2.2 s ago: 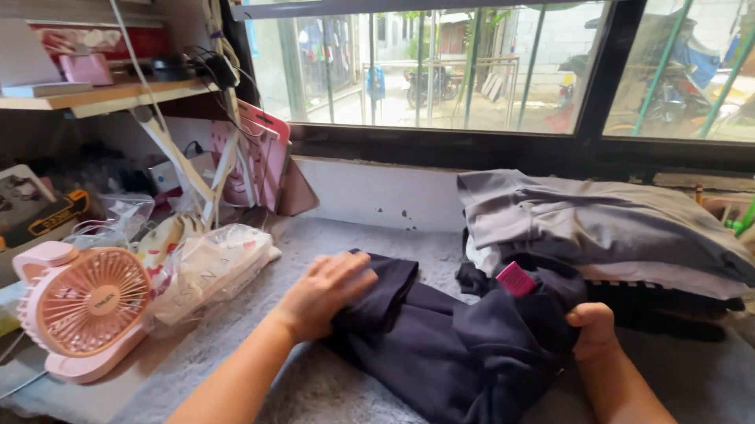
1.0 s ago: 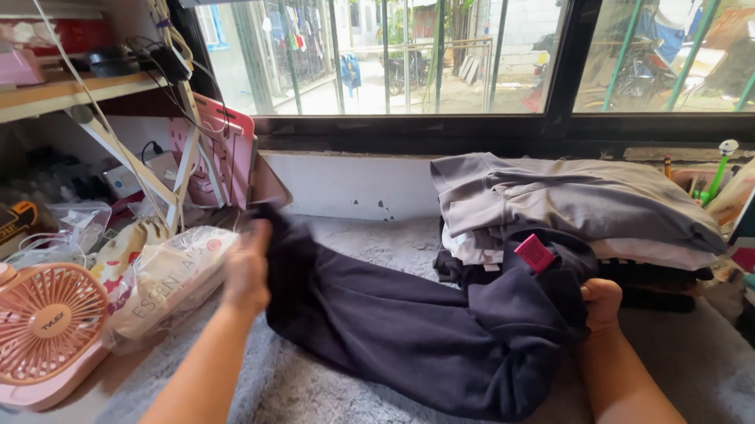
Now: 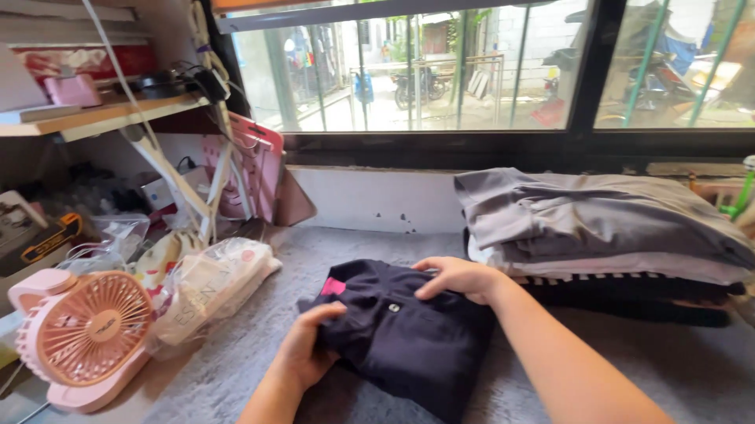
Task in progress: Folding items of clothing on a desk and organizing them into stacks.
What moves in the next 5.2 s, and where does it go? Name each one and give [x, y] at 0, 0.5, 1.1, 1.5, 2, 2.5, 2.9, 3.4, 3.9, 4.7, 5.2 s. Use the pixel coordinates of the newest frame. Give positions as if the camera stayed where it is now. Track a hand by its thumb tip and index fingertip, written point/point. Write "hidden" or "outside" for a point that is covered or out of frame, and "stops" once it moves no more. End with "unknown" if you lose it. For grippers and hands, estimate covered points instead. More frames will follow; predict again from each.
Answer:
dark navy trousers with pink tag: [403, 332] [423, 323] [435, 300] [438, 303] [414, 342] [422, 345] [424, 354] [383, 340] [318, 258] [332, 246] [332, 246]
gray trousers: [596, 221] [596, 221] [596, 221] [596, 221] [596, 221] [596, 221] [596, 221] [596, 221] [596, 221] [596, 221] [547, 220]
left hand: [340, 307]/[347, 309] [344, 238]/[386, 246] [427, 332]/[426, 274] [464, 332]/[460, 274] [349, 316]/[357, 309] [379, 302]/[317, 277] [393, 323]/[337, 306] [331, 331]/[323, 314] [308, 261]/[278, 238] [315, 276]/[298, 256] [453, 295]/[453, 276]
right hand: [419, 294]/[408, 275] [448, 262]/[431, 256] [493, 242]/[467, 234] [493, 245]/[463, 234] [433, 293]/[424, 279] [440, 291]/[440, 268] [450, 313]/[472, 290] [426, 328]/[439, 275] [347, 255]/[360, 228] [350, 302]/[351, 272] [667, 211]/[690, 210]

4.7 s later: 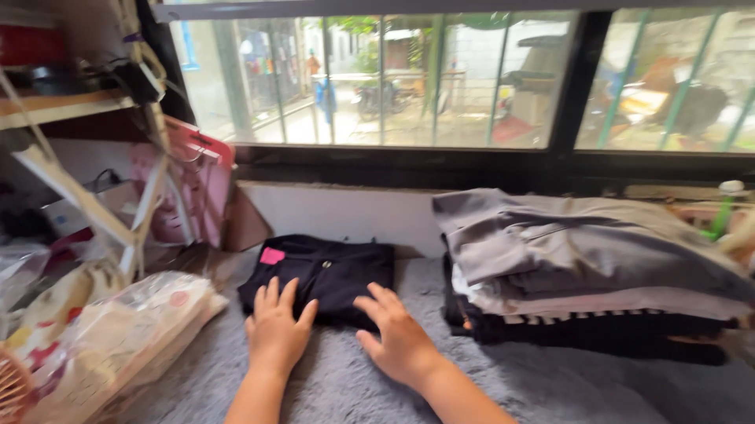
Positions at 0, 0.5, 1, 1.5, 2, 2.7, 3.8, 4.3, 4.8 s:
gray trousers: [584, 247] [558, 238] [587, 204] [460, 223] [412, 261] [530, 394] [568, 404] [519, 366] [489, 410]
left hand: [313, 304]/[291, 280] [495, 333]/[496, 311] [653, 275]/[668, 293] [369, 275]/[375, 246] [441, 280]/[432, 236] outside/[655, 359] [523, 322]/[568, 320] [396, 257]/[417, 239] [179, 368]/[197, 350]
right hand: [360, 337]/[359, 301] [691, 229]/[713, 227] [725, 130]/[700, 129] [596, 151]/[558, 148] [554, 262]/[497, 295] [722, 335]/[637, 345] [686, 354]/[627, 353] [643, 371]/[624, 347] [679, 369]/[738, 296]

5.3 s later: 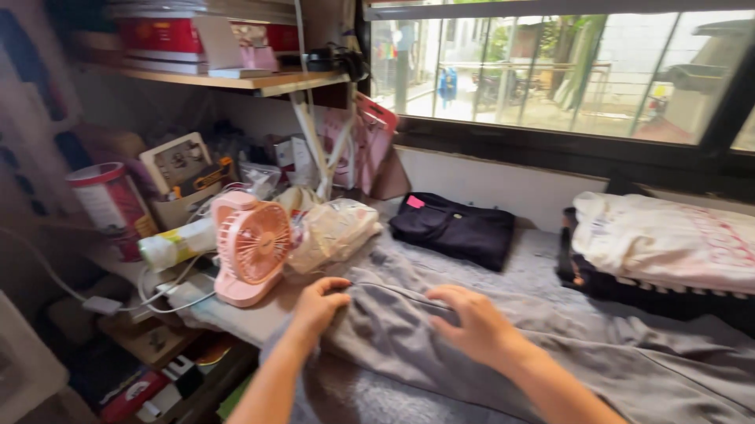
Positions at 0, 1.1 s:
gray trousers: [519, 359] [482, 337]
right hand: [433, 319]/[431, 295] [355, 392]/[352, 363]

